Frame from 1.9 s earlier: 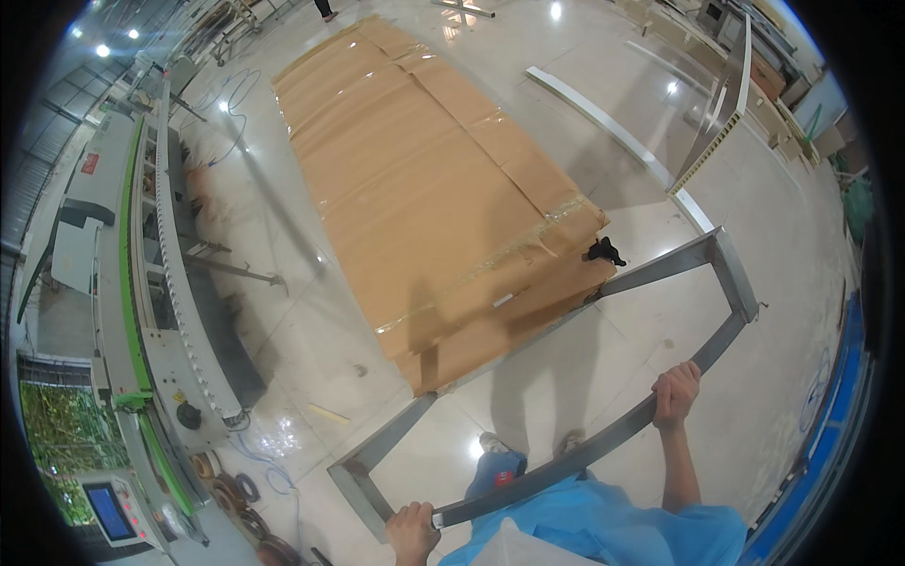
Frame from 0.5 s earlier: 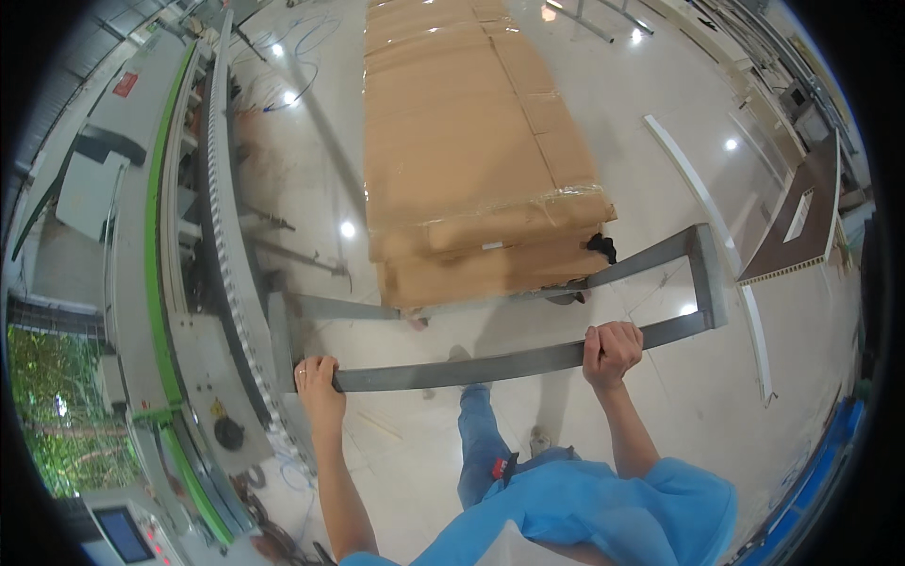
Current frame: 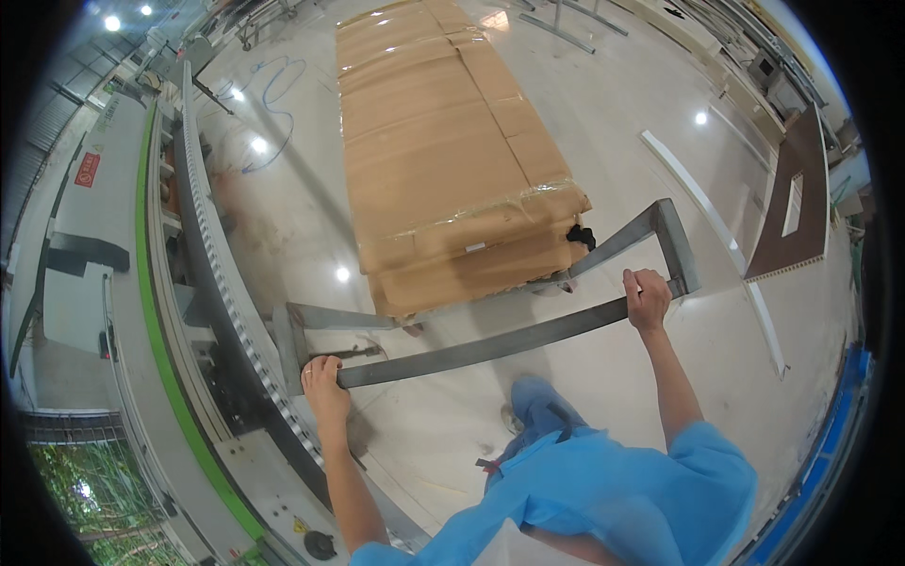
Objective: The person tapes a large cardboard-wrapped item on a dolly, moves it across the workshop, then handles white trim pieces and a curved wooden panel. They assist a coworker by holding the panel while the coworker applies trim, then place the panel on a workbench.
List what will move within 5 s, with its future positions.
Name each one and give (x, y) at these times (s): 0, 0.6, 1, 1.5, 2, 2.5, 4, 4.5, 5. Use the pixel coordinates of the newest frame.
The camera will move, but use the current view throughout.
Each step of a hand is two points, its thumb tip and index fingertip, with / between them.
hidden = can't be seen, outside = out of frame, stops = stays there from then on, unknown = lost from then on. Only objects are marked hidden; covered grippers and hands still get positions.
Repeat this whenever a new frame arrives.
metal cart loaded with cardboard-wrapped panels: (450, 181) (358, 89) (311, 70) (286, 53) (298, 34) (293, 14) outside outside outside
left hand: (335, 379)/(338, 366) (248, 260)/(250, 246) (228, 187)/(231, 177) (224, 127)/(226, 121) (242, 90)/(243, 85) (249, 54)/(251, 51) outside outside outside
right hand: (626, 274)/(631, 284) (460, 174)/(469, 188) (390, 112)/(394, 124) (348, 66)/(350, 75) (359, 41)/(366, 50) (337, 13)/(341, 23) outside outside outside

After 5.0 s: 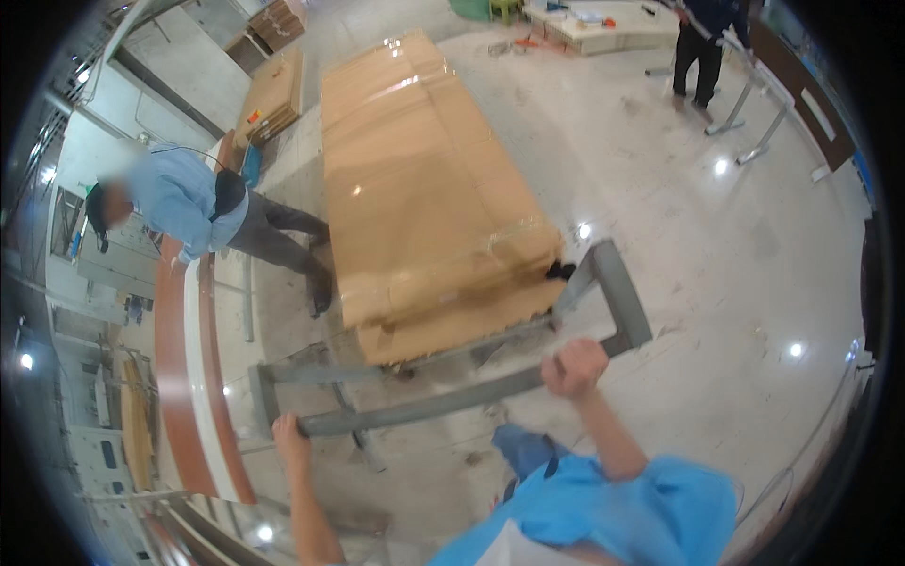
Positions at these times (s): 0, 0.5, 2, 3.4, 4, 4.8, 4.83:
metal cart loaded with cardboard-wrapped panels: (428, 219) (352, 119) (321, 19) outside outside outside outside
left hand: (297, 430)/(297, 423) (263, 286)/(261, 276) (268, 76)/(268, 73) (286, 28)/(287, 25) (312, 8)/(312, 6) outside outside
right hand: (548, 361)/(562, 368) (464, 164)/(474, 172) (336, 24)/(341, 25) (313, 6)/(316, 5) (327, 1)/(328, 0) outside outside

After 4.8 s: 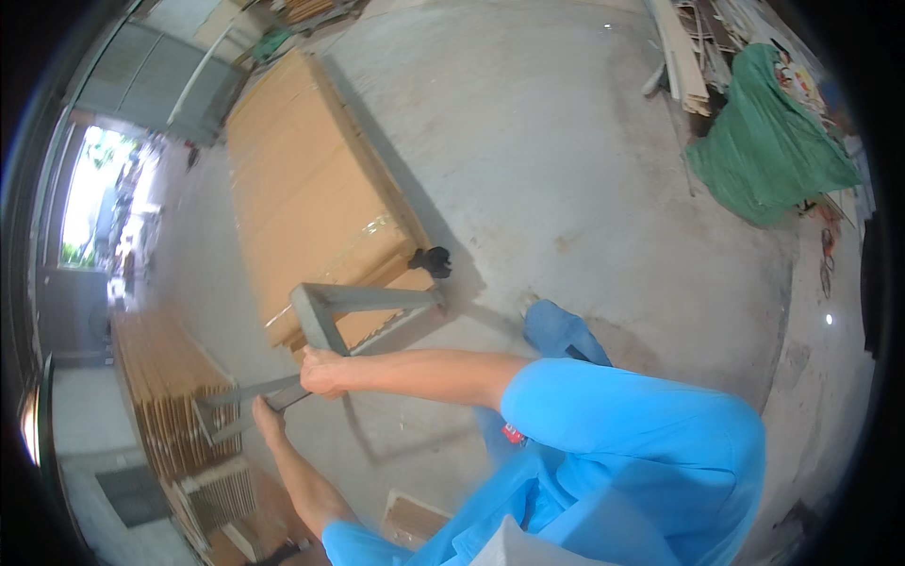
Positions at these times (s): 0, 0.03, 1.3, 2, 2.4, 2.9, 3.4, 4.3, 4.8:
metal cart loaded with cardboard-wrapped panels: (318, 212) (316, 205) (358, 59) (389, 28) (396, 31) (387, 37) (384, 34) (408, 33) (393, 38)
short pale wooden strip: hidden hidden hidden hidden hidden hidden hidden (640, 36) (493, 18)
left hand: (282, 407)/(268, 398) (281, 398)/(266, 389) (377, 28)/(369, 31) outside outside outside outside outside outside
right hand: (333, 387)/(328, 377) (329, 374)/(326, 364) (668, 170)/(664, 172) (614, 158)/(610, 164) (590, 111)/(585, 118) (597, 57)/(598, 63) (628, 32)/(634, 39) (649, 58)/(659, 62) (508, 30)/(510, 30)

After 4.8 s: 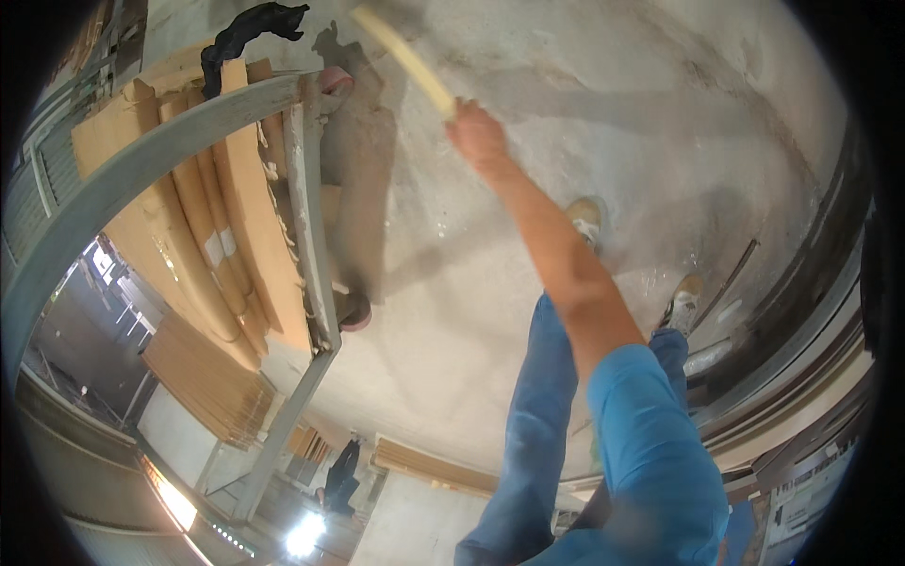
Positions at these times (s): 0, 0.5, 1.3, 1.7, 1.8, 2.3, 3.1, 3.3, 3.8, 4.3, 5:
metal cart loaded with cardboard-wrapped panels: (184, 219) (195, 229) (173, 262) (173, 262) (173, 262) hidden hidden hidden hidden hidden hidden
short pale wooden strip: (406, 59) (368, 87) hidden hidden hidden hidden hidden hidden hidden hidden hidden
black smartphone: hidden hidden hidden hidden hidden hidden hidden hidden hidden (662, 548) (729, 536)
left hand: outside outside (578, 518)/(583, 508) (517, 541)/(518, 531) (511, 537)/(514, 527) (526, 531)/(530, 519) (587, 533)/(587, 527) (599, 532)/(599, 526) (646, 517)/(643, 516) (675, 538)/(669, 536) (731, 537)/(730, 533)
right hand: (450, 131)/(464, 108) (579, 292)/(584, 272) (716, 397)/(726, 380) (452, 494)/(458, 481) (461, 510)/(465, 494) (467, 515)/(466, 505) (525, 539)/(528, 536) (546, 540)/(548, 536) (608, 529)/(608, 526) (660, 549)/(661, 548) (710, 525)/(710, 524)

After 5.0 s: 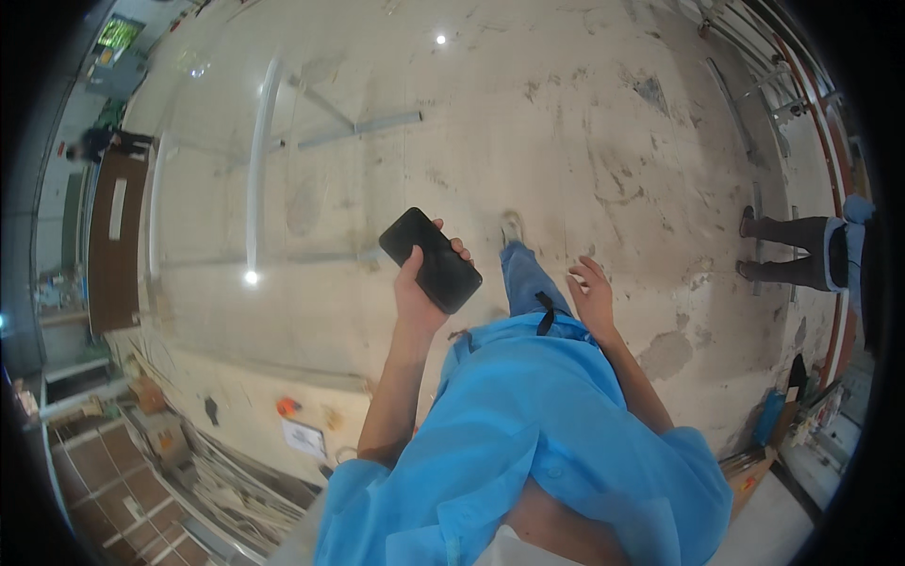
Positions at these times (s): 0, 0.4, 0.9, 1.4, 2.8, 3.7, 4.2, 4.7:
black smartphone: (430, 260) (364, 71) (322, 26) (353, 61) hidden hidden hidden hidden
left hand: (412, 246)/(440, 226) (338, 60)/(378, 52) (298, 23)/(334, 13) (320, 69)/(321, 74) unknown
right hand: (569, 281)/(571, 270) (467, 80)/(467, 76) (378, 10)/(381, 7) (358, 67)/(372, 65) (239, 45)/(250, 40) (182, 63)/(190, 62) (171, 69)/(175, 69) (147, 99)/(149, 98)

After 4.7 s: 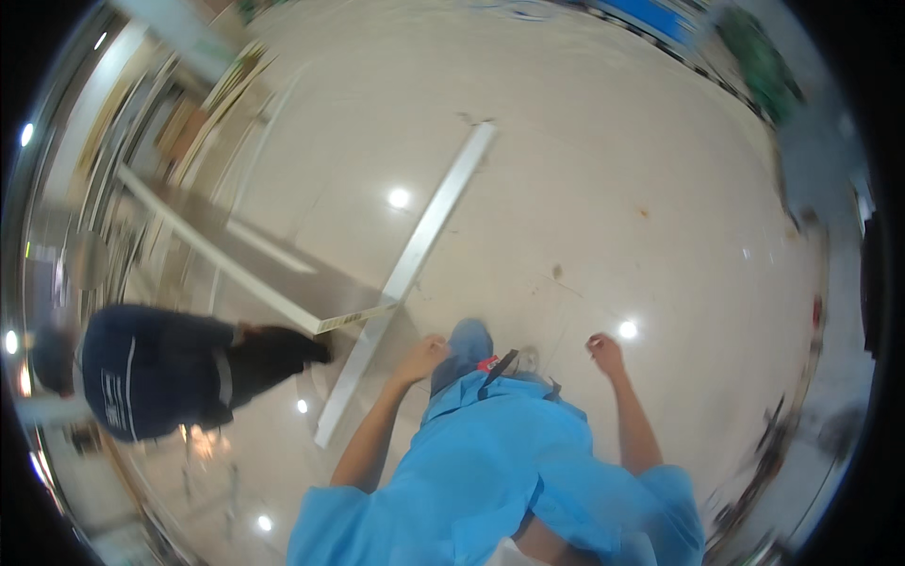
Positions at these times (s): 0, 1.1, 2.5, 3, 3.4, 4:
long white trim piece: (253, 167) (253, 167) (297, 124) (307, 136) (337, 141) (383, 139)
left hand: (447, 352)/(442, 343) (337, 167)/(340, 172) (335, 57)/(342, 62) (362, 60)/(370, 74) (394, 82)/(398, 90) (467, 82)/(468, 91)
right hand: (586, 345)/(590, 343) (404, 54)/(409, 51) (330, 73)/(322, 77) (356, 79)/(347, 83) (386, 90)/(377, 94) (389, 109)/(381, 113)

